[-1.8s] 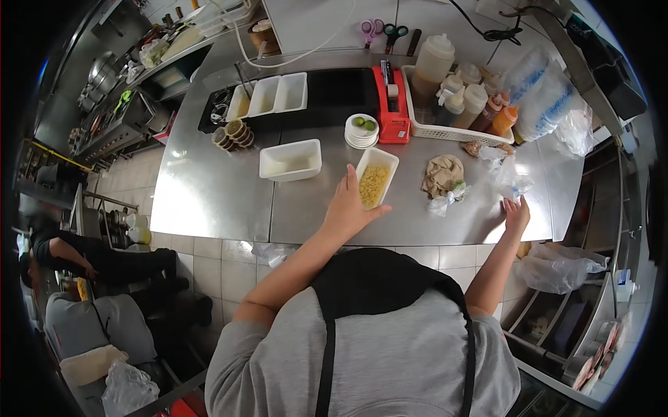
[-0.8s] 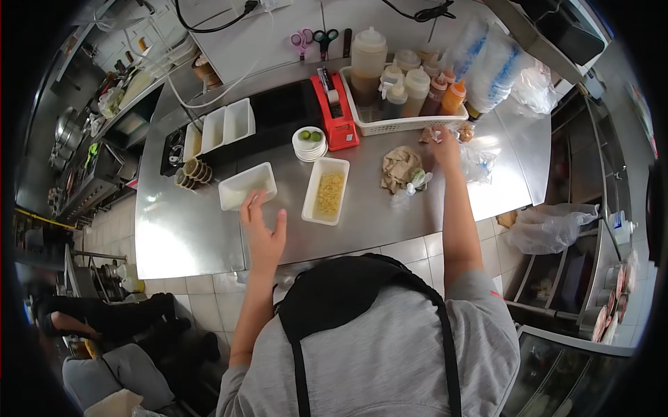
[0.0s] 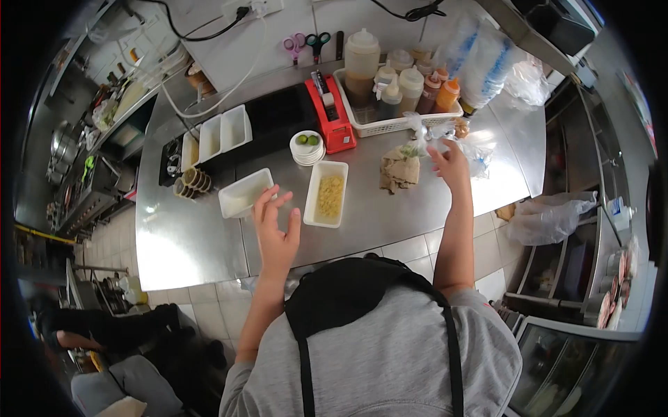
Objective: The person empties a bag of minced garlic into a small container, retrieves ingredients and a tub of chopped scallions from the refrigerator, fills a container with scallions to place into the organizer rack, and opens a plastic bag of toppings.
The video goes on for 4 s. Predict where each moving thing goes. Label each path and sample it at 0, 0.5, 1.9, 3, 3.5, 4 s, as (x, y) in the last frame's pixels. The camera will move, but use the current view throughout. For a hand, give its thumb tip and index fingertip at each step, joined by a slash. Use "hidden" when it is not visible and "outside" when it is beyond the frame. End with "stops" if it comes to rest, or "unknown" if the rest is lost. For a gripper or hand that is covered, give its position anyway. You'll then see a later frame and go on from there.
glass refrigerator door: (569, 375) (569, 375) hidden (633, 227) stops
left hand: (295, 212)/(289, 199) (403, 268)/(402, 265) (532, 403)/(533, 401) (604, 295)/(604, 284) unknown
right hand: (435, 147)/(442, 145) (532, 348)/(536, 348) outside unknown

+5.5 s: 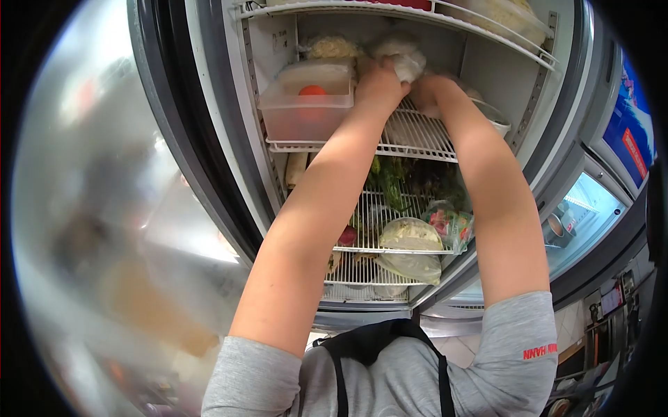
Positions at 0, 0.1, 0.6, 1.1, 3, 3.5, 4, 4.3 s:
plastic bag of white noodles: (402, 60) (402, 63) (405, 95) stops
left hand: (408, 85)/(385, 64) (410, 92)/(387, 69) (423, 141)/(418, 104) (332, 124)/(309, 80) unknown
right hand: (430, 106)/(428, 103) (432, 96)/(431, 92) (422, 73)/(426, 64) outside unknown

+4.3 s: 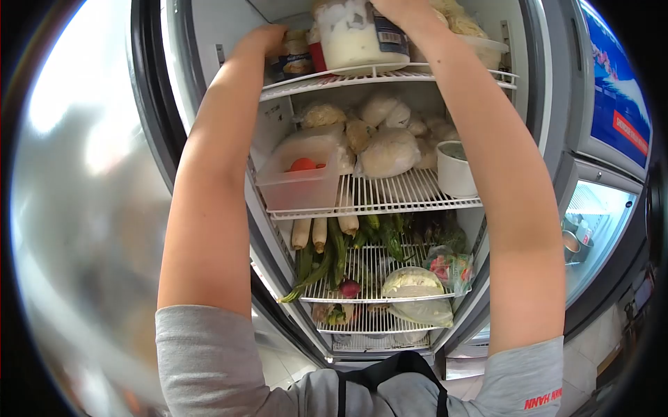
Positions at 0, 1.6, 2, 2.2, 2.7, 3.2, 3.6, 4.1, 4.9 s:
plastic tub of chopped scallions: (293, 54) (325, 373) (325, 373) (325, 373) (325, 373) (325, 373) (336, 401) (337, 403) outside
round yellow lid: hidden (327, 370) (327, 370) (327, 370) (327, 370) (327, 370) (336, 398) (338, 400) outside

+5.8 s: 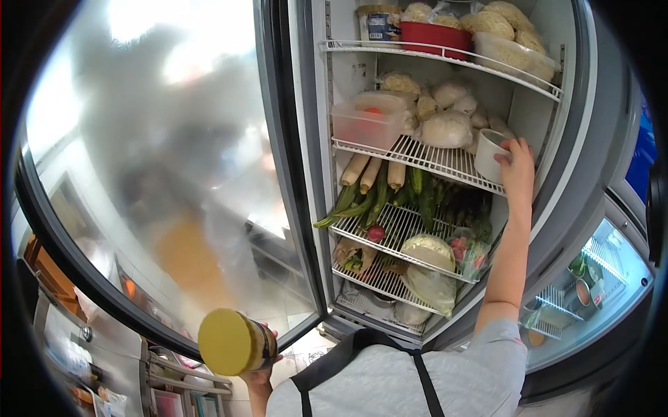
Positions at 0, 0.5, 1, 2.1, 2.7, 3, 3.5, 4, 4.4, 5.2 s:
glass refrigerator door: (167, 177) (167, 177) (167, 177) (161, 287) hidden hidden hidden hidden hidden hidden
round white cup: (493, 155) (393, 30) hidden hidden hidden hidden hidden hidden hidden hidden
plastic tub of chopped scallions: (247, 345) (254, 337) hidden hidden hidden hidden outside outside outside outside
round yellow lid: (225, 341) (233, 338) hidden hidden hidden hidden outside outside outside outside
left hand: (226, 347)/(250, 324) (228, 337)/(256, 311) unknown
right hand: (500, 156)/(505, 144) (442, 22)/(447, 14) unknown

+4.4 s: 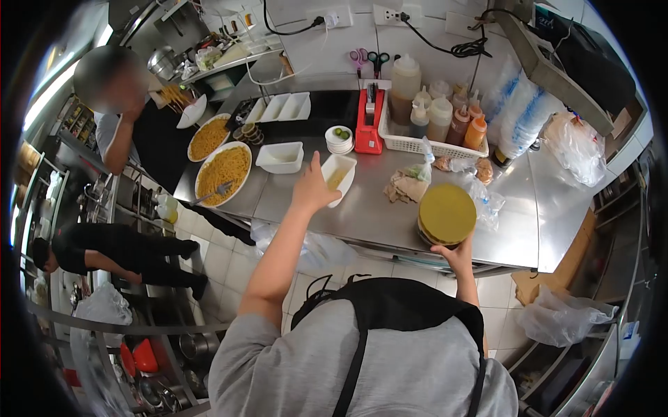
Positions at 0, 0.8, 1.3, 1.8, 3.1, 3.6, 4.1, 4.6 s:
white rectangular container of minced garlic: (338, 177) (338, 103) stops
white rectangular container: (280, 157) (280, 157) (309, 173) (335, 186) (335, 186) (335, 186) (335, 186) (330, 183)
plastic tub of chopped scallions: (444, 225) (445, 220) (446, 220) (434, 223) (483, 216) (395, 204) (386, 176) (406, 169)
round yellow lid: (448, 213) (450, 211) (454, 211) (436, 213) (429, 211) stops
left hand: (338, 193)/(314, 151) (342, 108)/(313, 99) (316, 198)/(314, 192) (419, 244)/(433, 184) (430, 219)/(412, 190) (389, 248)/(359, 174) (323, 188)/(315, 193) (323, 193)/(317, 199)
right hand: (431, 248)/(461, 214) (430, 244)/(463, 218) (430, 244)/(456, 221) (416, 241)/(448, 206) (455, 239)/(503, 222) (437, 204)/(418, 184) (401, 184)/(419, 157) (424, 182)/(440, 156)

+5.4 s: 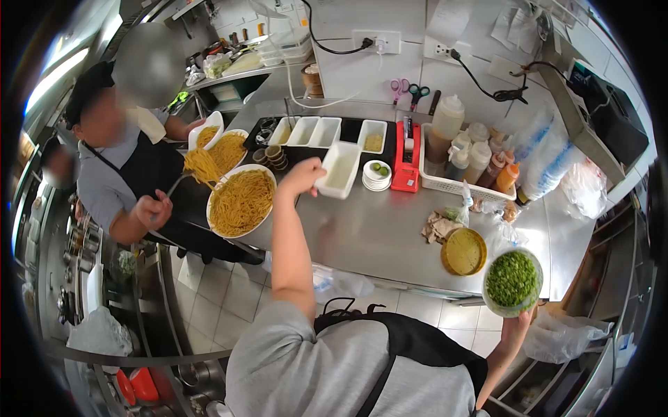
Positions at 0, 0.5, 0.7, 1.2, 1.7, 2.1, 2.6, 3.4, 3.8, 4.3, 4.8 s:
white rectangular container: (338, 170) (366, 212) stops
white rectangular container: (326, 131) (326, 131) (326, 131) (326, 130) (331, 126) (414, 224) (404, 238) (424, 260) stops
plastic tub of chopped scallions: (512, 281) (527, 273) (533, 270) (545, 262) (553, 268) (528, 232) (489, 216) (462, 221) (463, 218) stops
left hand: (326, 171)/(322, 175) (345, 182)/(336, 184) (326, 148)/(321, 153) (334, 144)/(329, 144) (325, 131)/(319, 138) (408, 246)/(400, 244) (388, 259)/(385, 253) (413, 275)/(407, 230) (417, 272)/(409, 226) (420, 272)/(417, 226) (417, 272)/(417, 225)

